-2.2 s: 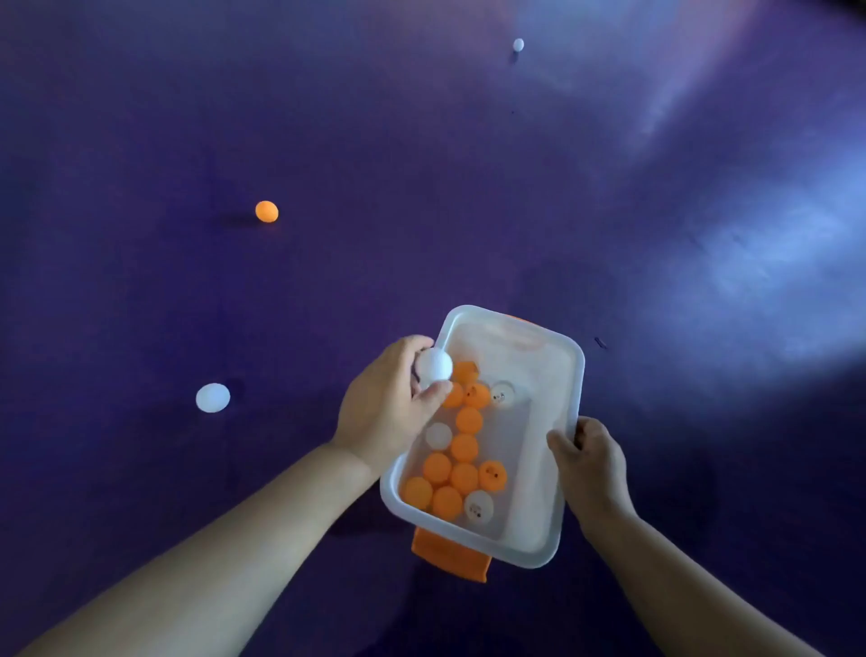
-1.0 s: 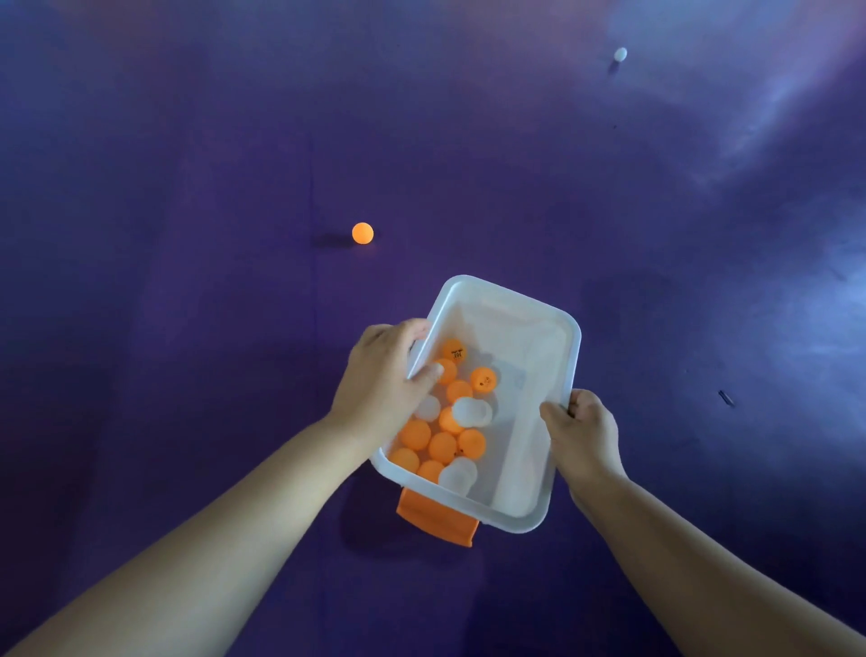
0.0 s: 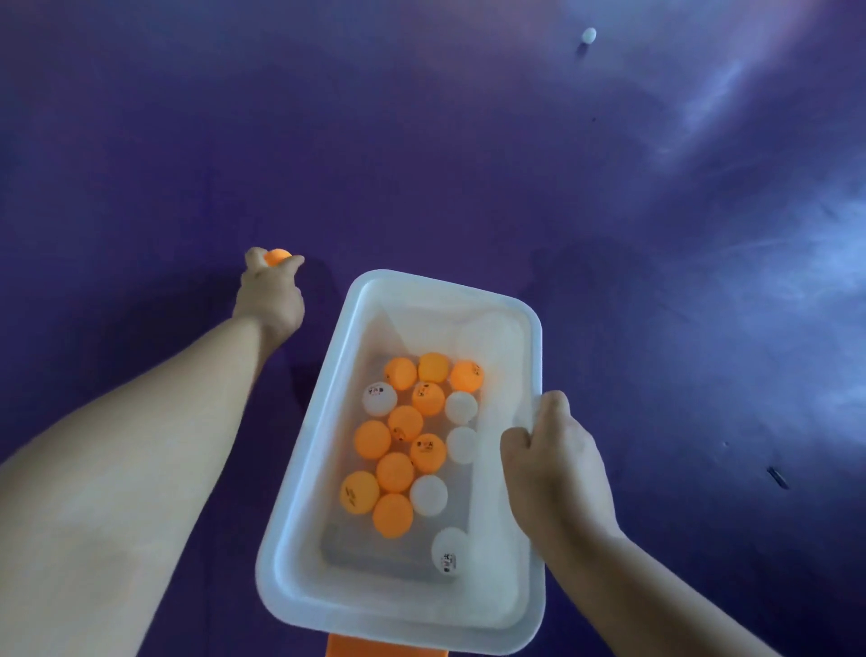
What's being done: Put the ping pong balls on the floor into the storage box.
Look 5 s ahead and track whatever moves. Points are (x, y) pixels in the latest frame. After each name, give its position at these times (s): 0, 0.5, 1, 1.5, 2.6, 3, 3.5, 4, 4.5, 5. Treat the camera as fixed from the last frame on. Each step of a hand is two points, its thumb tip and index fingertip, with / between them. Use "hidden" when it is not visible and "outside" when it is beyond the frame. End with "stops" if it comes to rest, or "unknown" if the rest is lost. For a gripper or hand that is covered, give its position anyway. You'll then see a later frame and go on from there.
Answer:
translucent storage box with orange latches: (409, 458) (422, 458) (498, 481) hidden hidden hidden hidden outside outside outside
orange ping pong ball: (277, 259) (426, 433) (561, 587) hidden hidden hidden hidden outside outside outside
left hand: (287, 286)/(295, 254) (385, 390)/(394, 311) (264, 574)/(243, 593) unknown
right hand: (526, 421)/(527, 428) (531, 434)/(530, 435) (622, 426)/(619, 425) unknown

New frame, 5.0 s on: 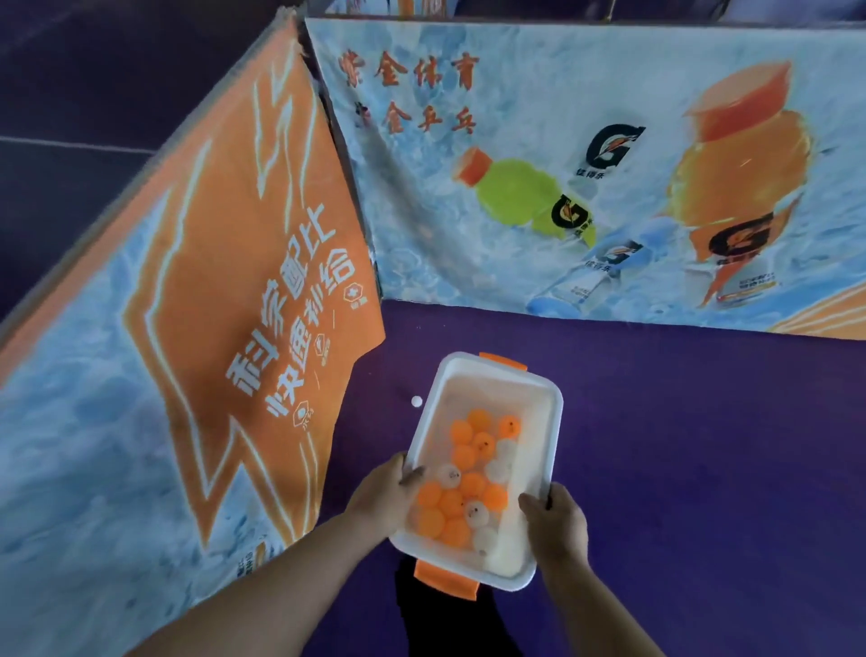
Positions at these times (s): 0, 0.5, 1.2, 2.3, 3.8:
translucent storage box with orange latches: (479, 470) (465, 364) (471, 401) (601, 382) hidden
orange ping pong ball: (495, 497) (472, 372) (473, 408) hidden hidden
left hand: (423, 462)/(414, 462) (430, 358)/(429, 367) (412, 407)/(421, 403) (565, 335)/(587, 325) outside
right hand: (526, 499)/(531, 509) (491, 385)/(494, 388) (483, 416)/(484, 419) (619, 429)/(622, 436) unknown

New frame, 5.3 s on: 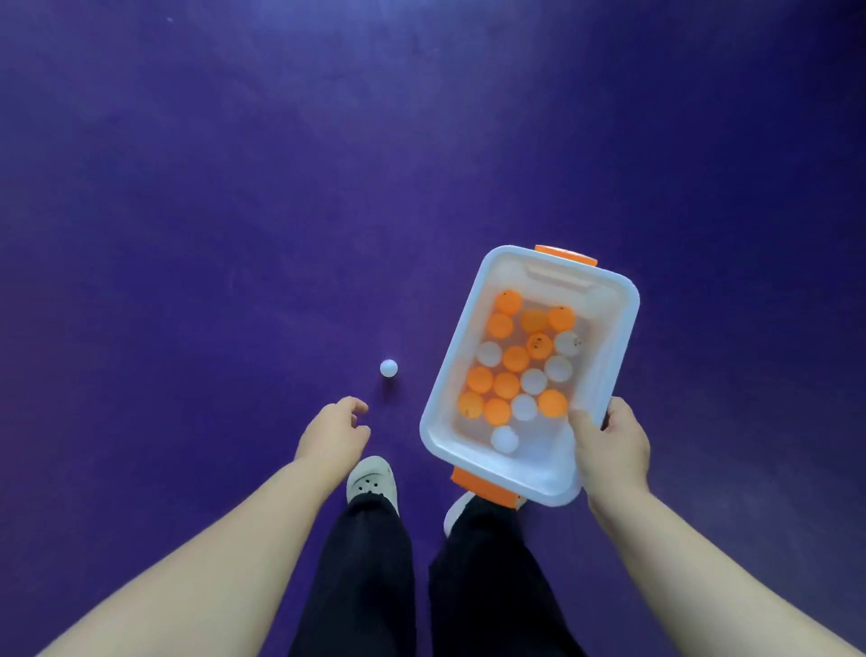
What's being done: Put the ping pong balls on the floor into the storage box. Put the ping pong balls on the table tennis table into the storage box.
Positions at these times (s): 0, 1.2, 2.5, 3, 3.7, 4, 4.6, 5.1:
translucent storage box with orange latches: (530, 374) (513, 304) hidden hidden hidden hidden hidden outside
white ping pong ball: (388, 367) (528, 321) hidden hidden hidden hidden hidden hidden
left hand: (358, 424)/(362, 406) (542, 342)/(541, 300) unknown
right hand: (576, 406)/(579, 420) (571, 342)/(566, 345) unknown

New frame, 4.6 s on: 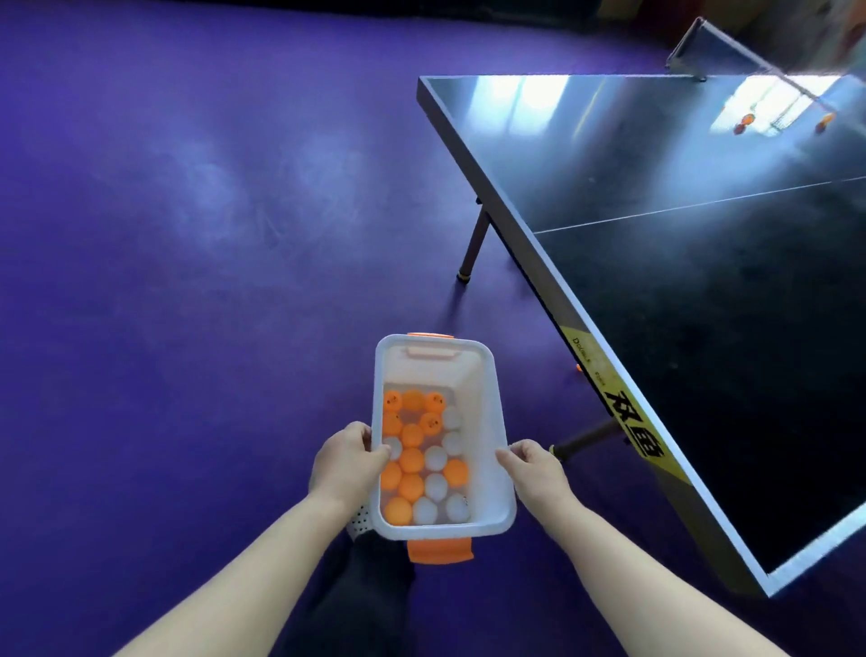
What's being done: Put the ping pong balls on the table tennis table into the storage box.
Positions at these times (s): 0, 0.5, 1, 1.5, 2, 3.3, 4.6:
translucent storage box with orange latches: (438, 438) (423, 308) (429, 335) (464, 346) (493, 339) (446, 334) (336, 204)
orange ping pong ball: (579, 367) (579, 367) (579, 367) (579, 367) (579, 367) (492, 333) (317, 233)
left hand: (386, 443)/(379, 448) (390, 315)/(387, 317) (411, 344)/(408, 346) (455, 352)/(450, 355) (486, 349)/(481, 351) (439, 342)/(435, 344) (292, 206)/(285, 214)
right hand: (498, 449)/(498, 461) (491, 342)/(486, 340) (481, 357)/(479, 359) (520, 369)/(518, 370) (557, 370)/(560, 366) (479, 328)/(486, 328) (381, 213)/(384, 215)

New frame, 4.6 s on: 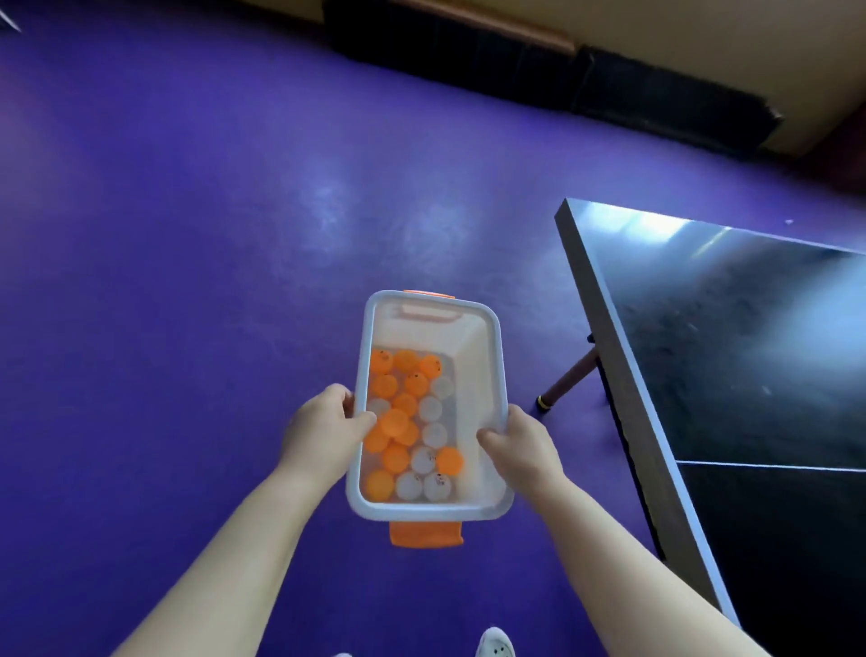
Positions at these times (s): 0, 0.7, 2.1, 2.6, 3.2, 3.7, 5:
translucent storage box with orange latches: (430, 406) (791, 582) outside (778, 482) (549, 190) (481, 73) (648, 87)
orange ping pong ball: (394, 423) (724, 556) outside (717, 471) (521, 195) (464, 75) (634, 90)
left hand: (372, 405)/(359, 411) (712, 523)/(686, 529) outside (719, 451)/(709, 444) (514, 176)/(510, 173) (454, 59)/(451, 60) (633, 70)/(633, 72)
right hand: (488, 432)/(489, 428) outside/(854, 646) outside (829, 544)/(823, 533) (578, 218)/(576, 215) (505, 97)/(505, 94) (655, 106)/(655, 110)

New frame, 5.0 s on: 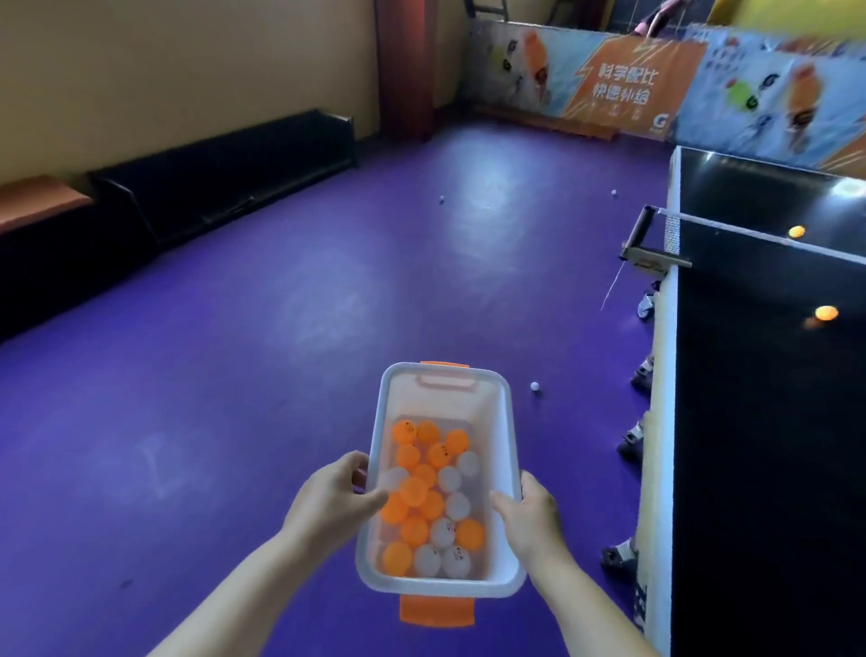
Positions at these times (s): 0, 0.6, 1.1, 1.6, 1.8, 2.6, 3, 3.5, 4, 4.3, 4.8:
translucent storage box with orange latches: (442, 478) (505, 287) (525, 250) (504, 282) (495, 305) (481, 318) (473, 266) (456, 201) (462, 166) (460, 145) (452, 116)
orange ping pong ball: (413, 492) (487, 291) (513, 251) (495, 282) (488, 305) (476, 319) (466, 267) (449, 203) (455, 168) (453, 148) (446, 118)
white ping pong ball: (534, 386) (534, 386) (534, 386) (534, 386) (534, 386) (522, 353) (485, 268) (461, 210) (466, 176) (464, 154) (454, 124)
left hand: (385, 493)/(381, 482) (468, 288)/(458, 281) (497, 251)/(494, 249) (485, 282)/(485, 284) (478, 305)/(479, 307) (468, 323)/(469, 321) (458, 270)/(458, 270) (440, 205)/(440, 206) (447, 167)/(447, 168) (446, 146)/(446, 146) (437, 116)/(437, 117)
right hand: (493, 495)/(500, 502) (535, 304)/(545, 307) (565, 258)/(565, 264) (548, 304)/(545, 309) (537, 335)/(535, 338) (518, 344)/(521, 344) (486, 263)/(490, 257) (483, 205)/(483, 204) (480, 170)/(480, 169) (476, 149)/(477, 149) (467, 121)/(467, 120)

